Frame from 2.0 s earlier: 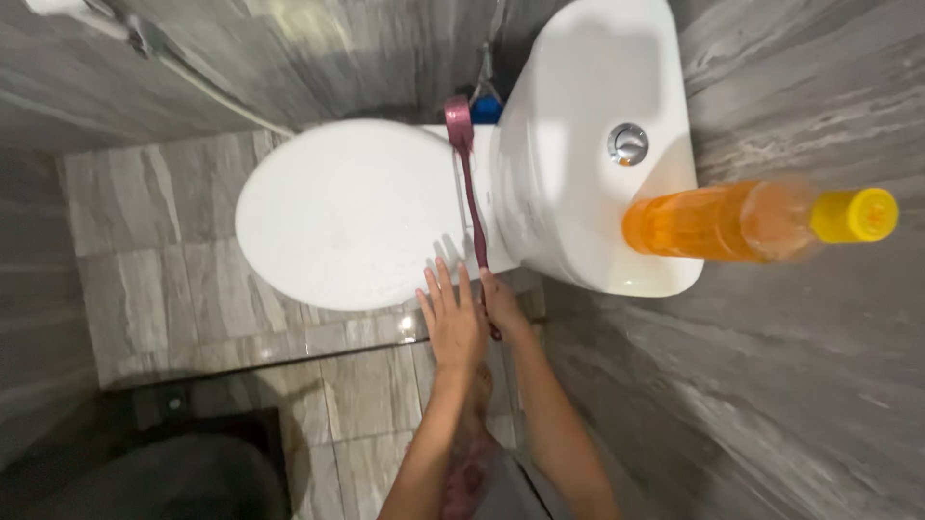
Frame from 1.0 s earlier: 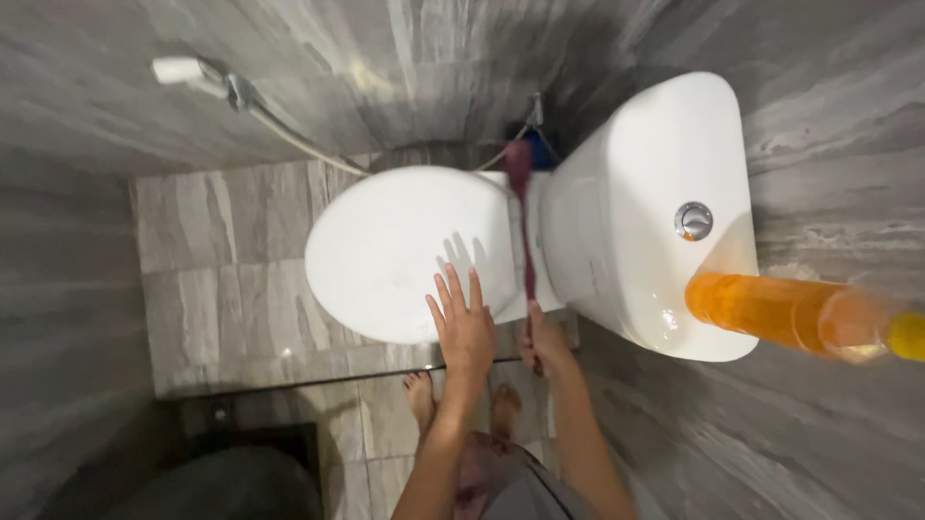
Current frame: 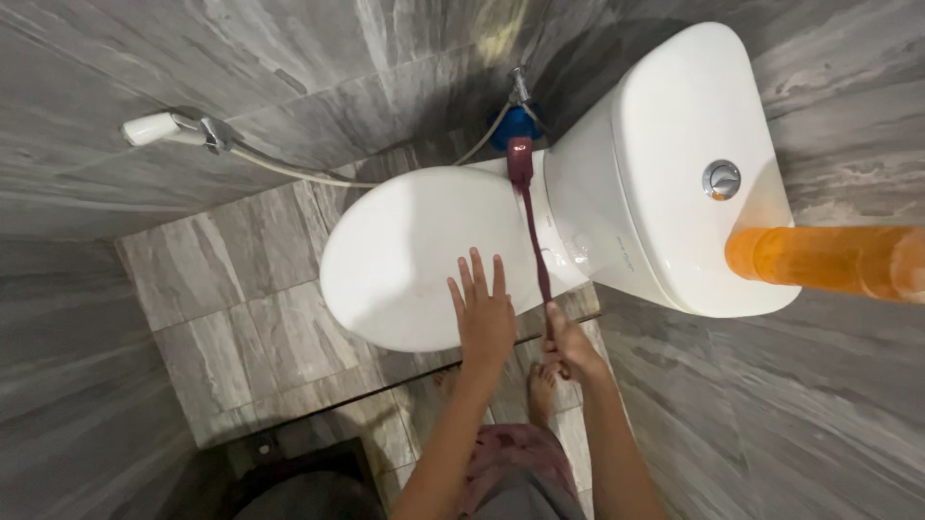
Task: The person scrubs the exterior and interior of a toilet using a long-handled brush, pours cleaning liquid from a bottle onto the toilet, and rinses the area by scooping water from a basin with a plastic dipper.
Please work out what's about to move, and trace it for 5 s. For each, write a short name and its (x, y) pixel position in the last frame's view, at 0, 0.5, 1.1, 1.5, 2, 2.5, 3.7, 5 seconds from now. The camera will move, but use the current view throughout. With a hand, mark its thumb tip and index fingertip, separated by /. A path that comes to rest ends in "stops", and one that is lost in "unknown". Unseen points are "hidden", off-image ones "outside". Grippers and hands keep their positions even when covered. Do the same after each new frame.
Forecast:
maroon long-handled toilet brush: (536, 248) (538, 244) (533, 234) (509, 229) (506, 232) (542, 230) (556, 282) (545, 276)
left hand: (505, 299)/(493, 256) (511, 295)/(498, 253) (498, 290)/(483, 250) (496, 285)/(482, 245) (492, 284)/(479, 244) (505, 292)/(490, 250) (510, 301)/(501, 260) (526, 380)/(513, 347)
right hand: (552, 304)/(551, 335) (546, 305)/(540, 330) (550, 298)/(545, 322) (526, 283)/(521, 314) (525, 285)/(523, 316) (551, 289)/(545, 312) (556, 359)/(556, 371) (545, 343)/(536, 358)

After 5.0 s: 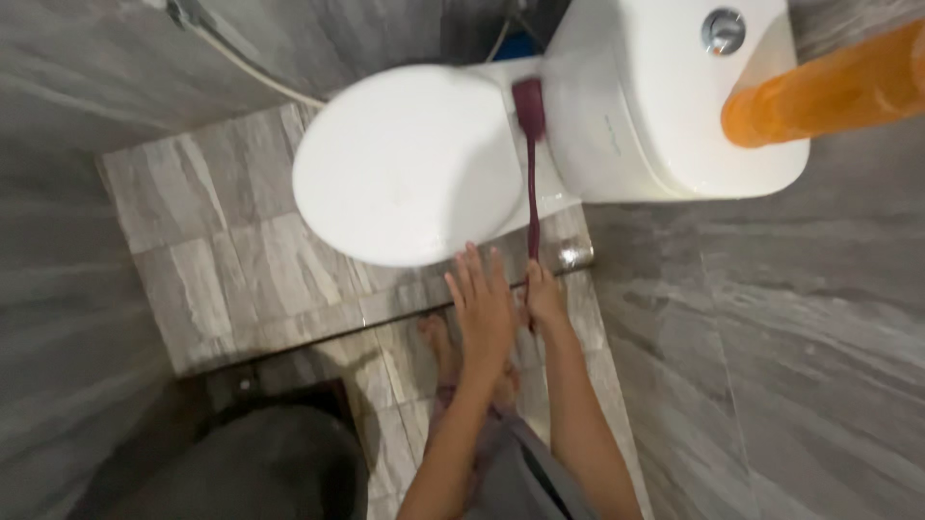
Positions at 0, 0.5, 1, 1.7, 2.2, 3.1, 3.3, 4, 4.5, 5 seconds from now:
maroon long-handled toilet brush: (532, 199) (529, 203) (543, 186) (564, 250) (570, 264) (557, 272) (547, 225) (540, 198) (540, 170) (513, 155)
left hand: (503, 288)/(489, 251) (502, 285)/(488, 245) (486, 281)/(479, 235) (541, 291)/(536, 251) (587, 329)/(579, 288) (556, 322)/(551, 282) (564, 326)/(551, 287) (542, 316)/(537, 275) (512, 302)/(505, 257) (494, 250)/(503, 199)
right hand: (530, 269)/(521, 287) (536, 261)/(527, 283) (547, 251)/(550, 263) (576, 326)/(574, 340) (591, 338)/(582, 358) (578, 332)/(573, 364) (562, 290)/(551, 322) (557, 265)/(552, 298) (552, 232)/(547, 263) (536, 217)/(537, 252)

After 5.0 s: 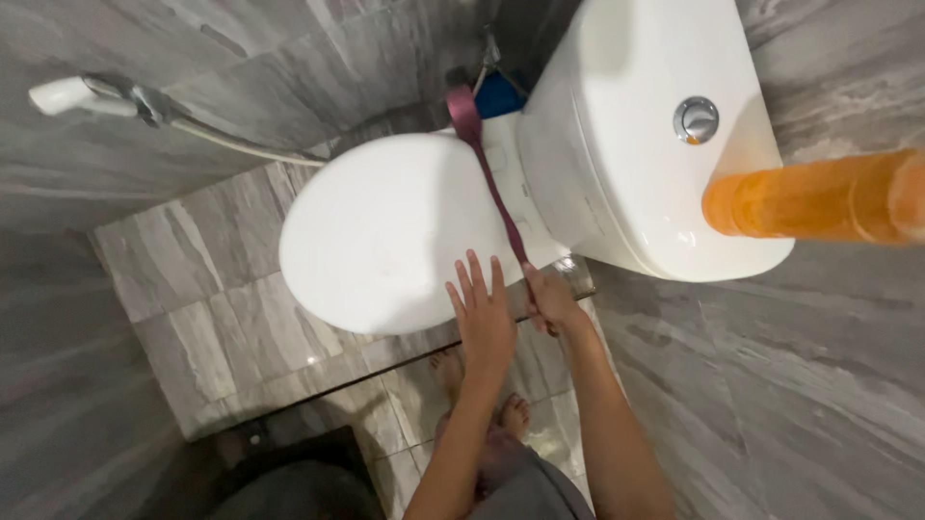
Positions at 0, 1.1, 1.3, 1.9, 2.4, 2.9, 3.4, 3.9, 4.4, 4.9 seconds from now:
maroon long-handled toilet brush: (500, 205) (516, 181) (494, 178) (530, 179) (533, 194) (529, 203) (527, 205) (516, 205) (505, 210) (473, 231)
left hand: (489, 308)/(492, 258) (507, 270)/(474, 208) (495, 263)/(479, 202) (504, 262)/(476, 207) (513, 271)/(480, 206) (511, 273)/(482, 210) (506, 278)/(477, 218) (499, 279)/(475, 231) (463, 304)/(454, 252) (452, 327)/(441, 286)
right hand: (529, 266)/(533, 301) (536, 261)/(542, 303) (519, 255)/(522, 290) (551, 265)/(555, 302) (547, 279)/(547, 316) (544, 293)/(544, 332) (543, 291)/(547, 316) (533, 287)/(533, 323) (533, 293)/(525, 323) (517, 320)/(523, 296)

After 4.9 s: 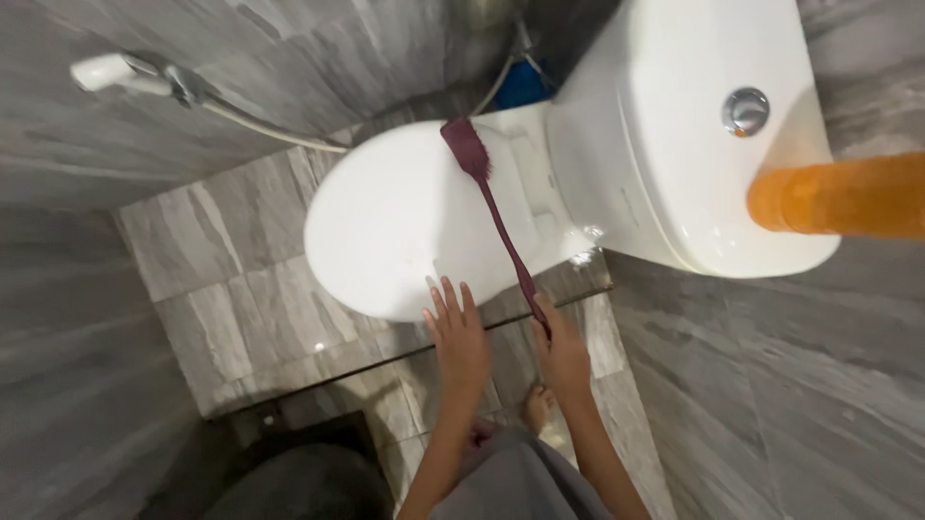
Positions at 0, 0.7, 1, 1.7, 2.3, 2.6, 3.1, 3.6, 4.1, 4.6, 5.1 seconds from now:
maroon long-handled toilet brush: (503, 234) (530, 201) (521, 203) (534, 210) (538, 194) stops
orange cleaner bottle with yellow cap: (847, 196) (847, 196) (847, 196) (847, 196) (847, 196) (847, 196) (847, 196) (870, 186) (666, 298) (466, 336) (493, 349)
left hand: (470, 329)/(462, 287) (540, 326)/(531, 290) (532, 332)/(525, 294) (540, 328)/(530, 292) (640, 356)/(626, 302) (691, 349)/(704, 273) (783, 219)/(815, 126) (747, 294)/(785, 182) (549, 368)/(529, 289) (368, 399)/(334, 344) (372, 392)/(342, 341)
right hand: (537, 327)/(544, 303) (541, 294)/(556, 270) (554, 296)/(558, 272) (550, 310)/(570, 278) (689, 343)/(759, 324) (756, 297)/(878, 285) (763, 187)/outside (791, 218)/(880, 181) (615, 321)/(664, 248) (460, 354)/(489, 312) (493, 363)/(524, 322)

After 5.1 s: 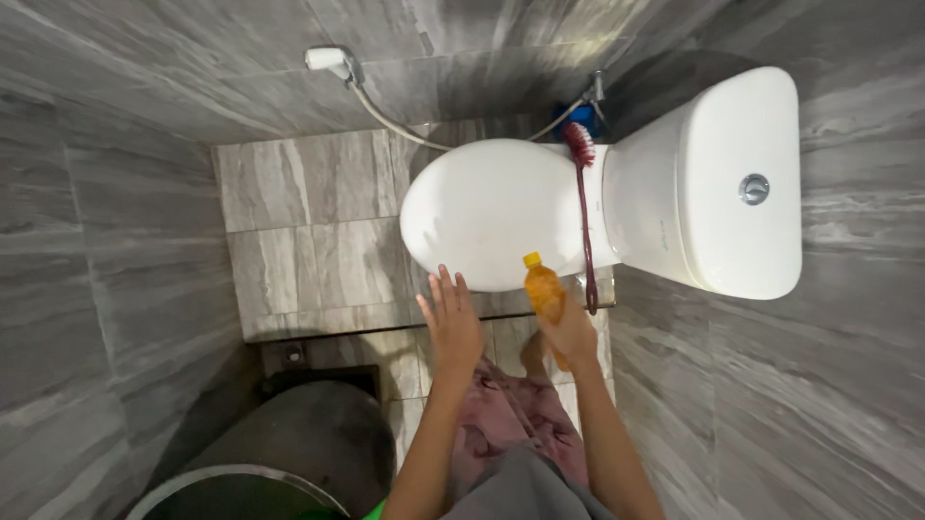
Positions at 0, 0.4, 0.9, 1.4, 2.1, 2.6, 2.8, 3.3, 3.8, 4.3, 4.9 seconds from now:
maroon long-handled toilet brush: (584, 217) (584, 217) (584, 217) (584, 217) (584, 217) (584, 217) (584, 217) (580, 207) (576, 201) (544, 202) (510, 227)
orange cleaner bottle with yellow cap: (548, 305) (539, 293) (557, 321) (766, 292) (852, 242) (837, 246) stops
left hand: (466, 314)/(455, 275) (458, 316)/(443, 279) (488, 316)/(473, 278) (674, 299)/(674, 248) (778, 261)/(782, 218) (710, 277)/(705, 229) (653, 290)/(643, 251) (566, 278)/(562, 242) (548, 273)/(553, 239) (538, 281)/(551, 246) (475, 315)/(462, 271)
right hand: (539, 317)/(565, 294) (530, 304)/(554, 283) (547, 334)/(568, 305) (696, 300)/(753, 269) (765, 246)/(819, 229) (723, 283)/(767, 290) (651, 303)/(668, 300) (576, 284)/(592, 265) (583, 273)/(591, 261) (549, 256)/(546, 252) (526, 266)/(521, 270)

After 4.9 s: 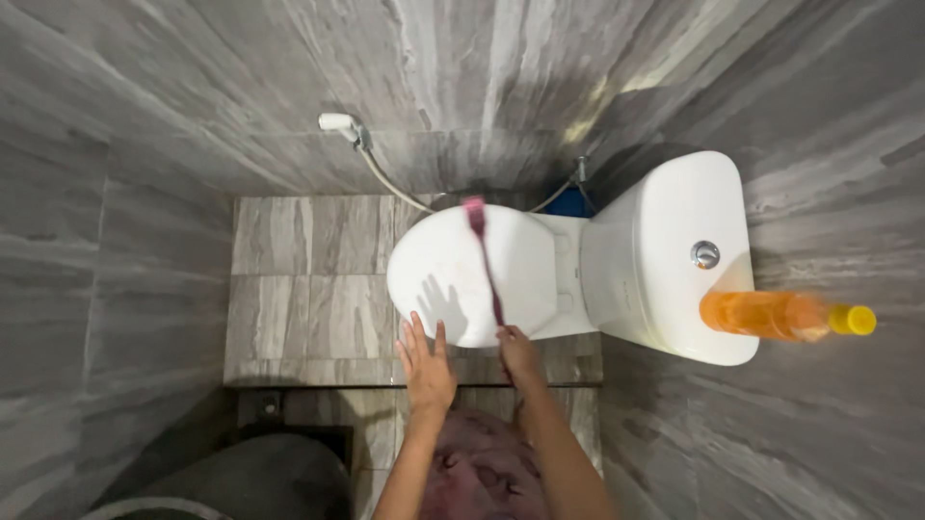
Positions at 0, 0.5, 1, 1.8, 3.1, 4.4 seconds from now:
maroon long-handled toilet brush: (491, 285) (453, 306) (491, 302) (491, 285) (446, 279) (456, 317)
left hand: (444, 369)/(436, 321) (453, 366)/(438, 334) (447, 365)/(436, 324) (455, 344)/(446, 307) (431, 325)/(419, 293) (453, 365)/(442, 330)
right hand: (504, 326)/(499, 330) (480, 353)/(479, 352) (504, 350)/(506, 354) (501, 327)/(493, 336) (457, 312)/(455, 327) (477, 365)/(475, 381)

